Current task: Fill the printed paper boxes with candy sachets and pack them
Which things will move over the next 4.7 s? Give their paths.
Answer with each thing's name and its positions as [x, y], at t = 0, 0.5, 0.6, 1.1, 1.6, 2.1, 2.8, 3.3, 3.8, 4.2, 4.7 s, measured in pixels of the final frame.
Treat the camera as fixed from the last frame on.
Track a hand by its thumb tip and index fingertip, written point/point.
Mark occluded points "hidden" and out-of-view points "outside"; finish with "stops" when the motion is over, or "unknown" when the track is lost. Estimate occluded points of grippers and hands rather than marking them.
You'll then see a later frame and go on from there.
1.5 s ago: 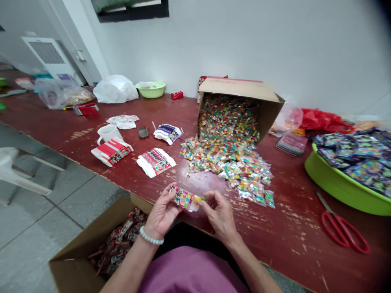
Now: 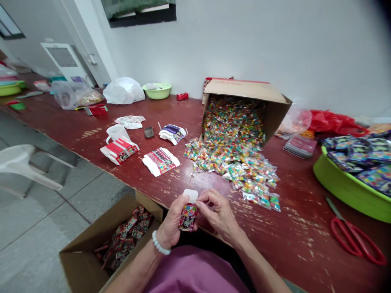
colorful printed paper box: [188, 214] [188, 219] [189, 219] [190, 221] [180, 216] hidden hidden hidden hidden hidden hidden
colorful printed paper box: [162, 164] [162, 164] [162, 164] [162, 164] [162, 164] [162, 164] [166, 166] [183, 225] [181, 215] [189, 204] [190, 218]
left hand: [190, 195]/[195, 201] [190, 193]/[200, 193] [191, 195]/[200, 193] [191, 195]/[205, 201] [180, 193]/[187, 194] [147, 192]/[145, 183] [170, 174]/[165, 173] [187, 230]/[197, 237] [197, 217]/[197, 216] [192, 205]/[184, 188] [191, 202]/[191, 202]
right hand: [198, 202]/[197, 205] [197, 206]/[195, 208] [196, 205]/[196, 208] [194, 205]/[193, 208] [179, 229]/[176, 199] [189, 207]/[186, 199] [190, 203]/[191, 191] [188, 202]/[186, 196] [189, 205]/[183, 200] [198, 194]/[196, 190] [196, 198]/[199, 200]

